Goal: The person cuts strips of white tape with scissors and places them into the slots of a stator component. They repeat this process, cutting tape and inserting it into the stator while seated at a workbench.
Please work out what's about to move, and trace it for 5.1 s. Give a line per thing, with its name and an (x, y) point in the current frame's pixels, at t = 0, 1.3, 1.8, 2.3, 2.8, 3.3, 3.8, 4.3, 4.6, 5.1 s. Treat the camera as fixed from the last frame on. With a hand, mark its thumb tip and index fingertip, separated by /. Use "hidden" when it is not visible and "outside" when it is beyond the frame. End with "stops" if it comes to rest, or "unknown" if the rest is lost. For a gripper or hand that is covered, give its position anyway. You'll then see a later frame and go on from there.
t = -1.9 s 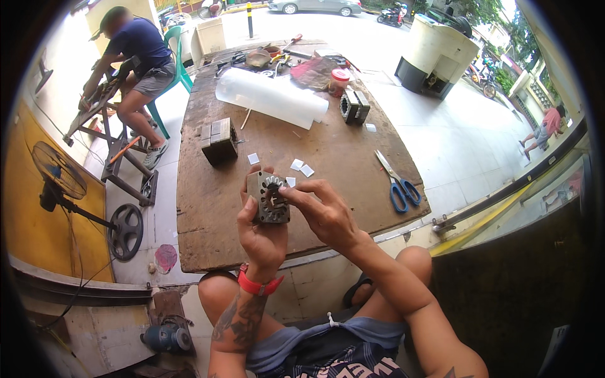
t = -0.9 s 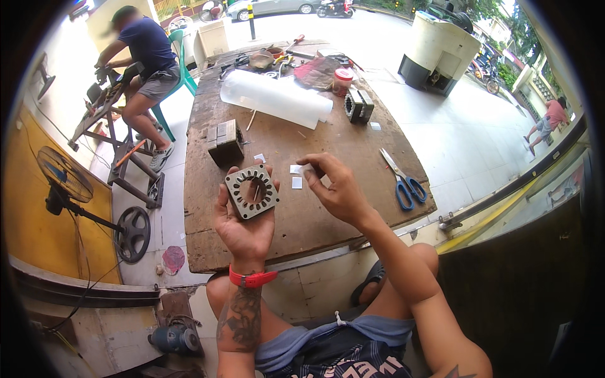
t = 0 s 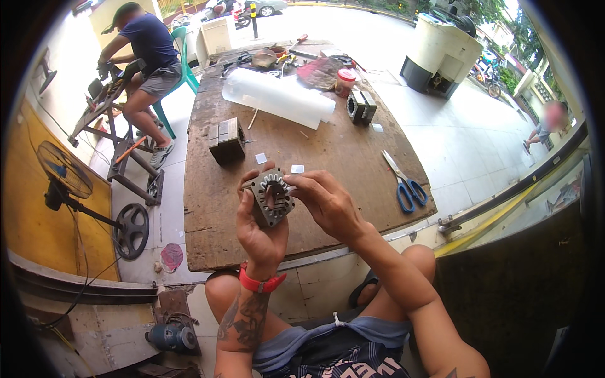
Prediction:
square metal stator core: (270, 197) (255, 192) (263, 195) (264, 196) (263, 195) (240, 187) (248, 190) (270, 196) (266, 195) (202, 190)
small white insulation piece: hidden (308, 171) (293, 189) (280, 190) (282, 189) hidden hidden hidden hidden hidden
small white insulation piece: (298, 169) (298, 169) (298, 169) (298, 169) (298, 169) (295, 142) (298, 169) (290, 195) (279, 191) hidden
left hand: (240, 193)/(252, 169) (219, 189)/(244, 159) (230, 192)/(250, 164) (234, 193)/(252, 164) (231, 192)/(252, 163) (206, 188)/(228, 162) (212, 185)/(245, 158) (242, 204)/(259, 162) (239, 201)/(254, 162) (171, 198)/(189, 170)
right hand: (296, 197)/(289, 182) (311, 176)/(311, 159) (294, 195)/(293, 180) (299, 201)/(285, 189) (294, 198)/(284, 184) (295, 151)/(296, 143) (299, 173)/(298, 158) (297, 203)/(293, 190) (295, 204)/(287, 190) (276, 161)/(276, 154)

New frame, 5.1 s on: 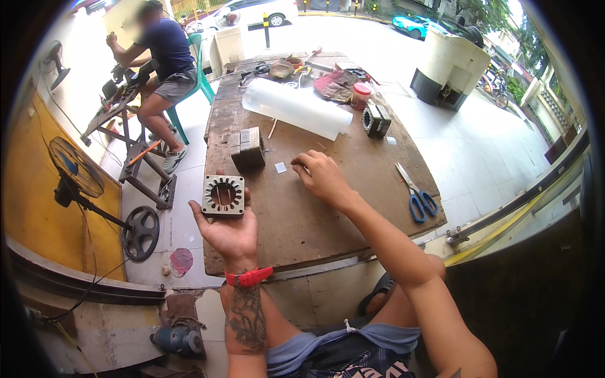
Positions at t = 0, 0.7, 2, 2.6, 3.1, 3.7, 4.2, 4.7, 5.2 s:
square metal stator core: (224, 196) (245, 196) (286, 204) (284, 196) (308, 190) stops
translucent white insulation sheet: (297, 109) (297, 109) (297, 109) (297, 109) (297, 109) (329, 96) (355, 151) (350, 176) (327, 123)
left hand: (191, 201)/(210, 176) (219, 190)/(233, 167) (255, 198)/(270, 177) (283, 190)/(275, 187) (296, 163)/(276, 155) (277, 162)/(228, 133) (284, 183)/(282, 182) (292, 224)/(285, 204) (295, 161)/(292, 146)
right hand: (295, 171)/(294, 164) (283, 166)/(285, 161) (307, 219)/(306, 196) (354, 224)/(353, 206) (339, 156)/(342, 154) (406, 77)/(386, 64) (421, 104)/(412, 89) (395, 129)/(408, 110) (414, 117)/(422, 113)

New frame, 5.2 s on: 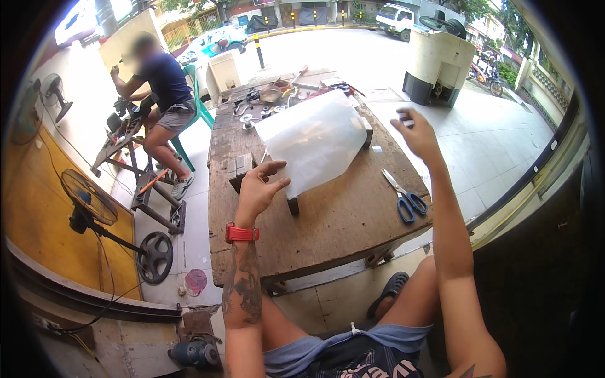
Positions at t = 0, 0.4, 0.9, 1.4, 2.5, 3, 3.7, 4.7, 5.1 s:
translucent white insulation sheet: (312, 142) (309, 141) (313, 149) (313, 149) (314, 147) (314, 147) (314, 147) (311, 181) (309, 181)
blue-handled scissors: (404, 198) (401, 197) (398, 191) (322, 241) (313, 234) (314, 234) (315, 234) (330, 269) (327, 269)
left hand: (286, 180)/(283, 167) (290, 186)/(285, 177) (292, 195)/(288, 182) (292, 195)/(288, 182) (291, 196)/(287, 182) (291, 196)/(287, 182) (291, 195)/(287, 183) (303, 238)/(291, 208) (302, 240)/(290, 209)
right hand: (392, 124)/(402, 117) (406, 211)/(411, 197) (403, 204)/(408, 185) (314, 241)/(314, 250) (302, 235)/(304, 247) (302, 235)/(303, 246) (303, 235)/(305, 246) (316, 281)/(322, 270) (316, 282)/(323, 275)

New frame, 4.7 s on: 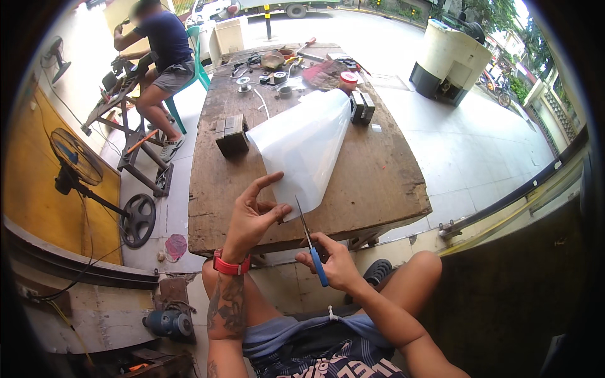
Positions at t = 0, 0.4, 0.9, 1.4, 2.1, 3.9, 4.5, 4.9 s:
translucent white insulation sheet: (302, 149) (301, 149) (302, 151) (302, 150) (307, 170) (326, 186) (318, 186) (326, 190)
blue-handled scissors: (312, 246) (310, 246) (310, 242) (310, 238) (308, 257) (328, 295) (325, 275) (312, 277)
left hand: (287, 210)/(278, 176) (286, 211)/(277, 177) (289, 211)/(278, 177) (289, 214)/(279, 179) (284, 221)/(274, 188) (284, 226)/(279, 197) (282, 221)/(275, 193) (285, 225)/(281, 195)
right hand: (296, 257)/(303, 247) (295, 258)/(304, 252) (295, 252)/(302, 243) (293, 247)/(301, 242) (295, 270)/(301, 258) (319, 310)/(311, 304) (314, 293)/(308, 282) (299, 285)/(297, 284)

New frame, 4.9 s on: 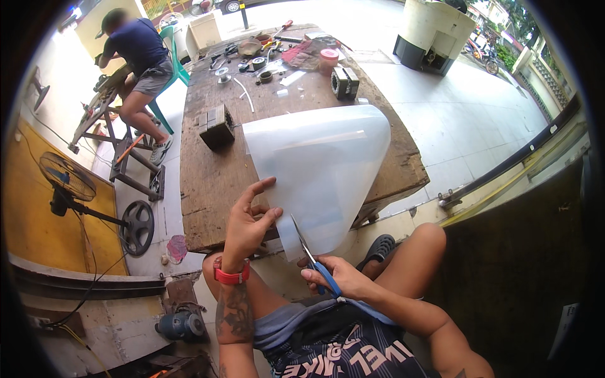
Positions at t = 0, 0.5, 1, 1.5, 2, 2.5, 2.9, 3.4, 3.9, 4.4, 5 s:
translucent white insulation sheet: (317, 170) (327, 174) (335, 171) (333, 170) (330, 165) (330, 163) (333, 161) (330, 156) (330, 159) (330, 161) (334, 162)
blue-handled scissors: (314, 261) (320, 256) (312, 251) (313, 249) (310, 237) (308, 237) (305, 229) (301, 216) (302, 217) (303, 211) (301, 219)
left hand: (279, 211)/(271, 181) (287, 214)/(279, 183) (287, 216)/(277, 181) (287, 215)/(276, 179) (289, 215)/(277, 179) (288, 215)/(277, 180) (275, 178)/(265, 148) (276, 183)/(262, 152) (276, 187)/(261, 155) (281, 194)/(268, 159) (267, 168)/(254, 141)
right hand: (301, 270)/(300, 269) (310, 272)/(307, 258) (297, 261)/(303, 247) (298, 260)/(303, 250) (294, 247)/(300, 237) (292, 248)/(298, 240) (290, 235)/(297, 231) (286, 226)/(295, 220) (285, 227)/(296, 223) (286, 219)/(294, 217) (284, 229)/(293, 225)

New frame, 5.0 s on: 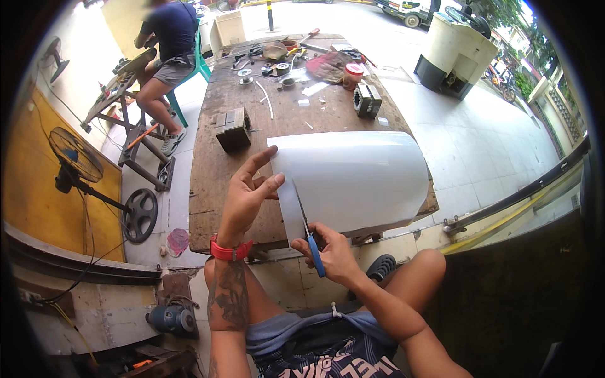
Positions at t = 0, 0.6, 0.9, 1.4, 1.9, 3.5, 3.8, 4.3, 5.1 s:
translucent white insulation sheet: (350, 180) (345, 183) (345, 184) (348, 186) (341, 188) (344, 196) (342, 188) (340, 190) (348, 193)
blue-handled scissors: (309, 233) (308, 231) (306, 229) (307, 228) (303, 232) (304, 233) (301, 228) (300, 228) (303, 221)
left hand: (282, 178)/(271, 149) (288, 197)/(274, 158) (286, 198)/(273, 161) (289, 198)/(277, 162) (283, 195)/(272, 157) (283, 189)/(270, 153) (278, 182)/(264, 146) (279, 189)/(266, 151) (288, 206)/(276, 166)
right hand: (291, 241)/(300, 238) (290, 238)/(300, 236) (289, 235)/(298, 234) (290, 236)/(298, 233) (287, 241)/(295, 233) (286, 239)/(295, 237) (284, 239)/(295, 233) (284, 237)/(292, 233) (285, 227)/(292, 228)

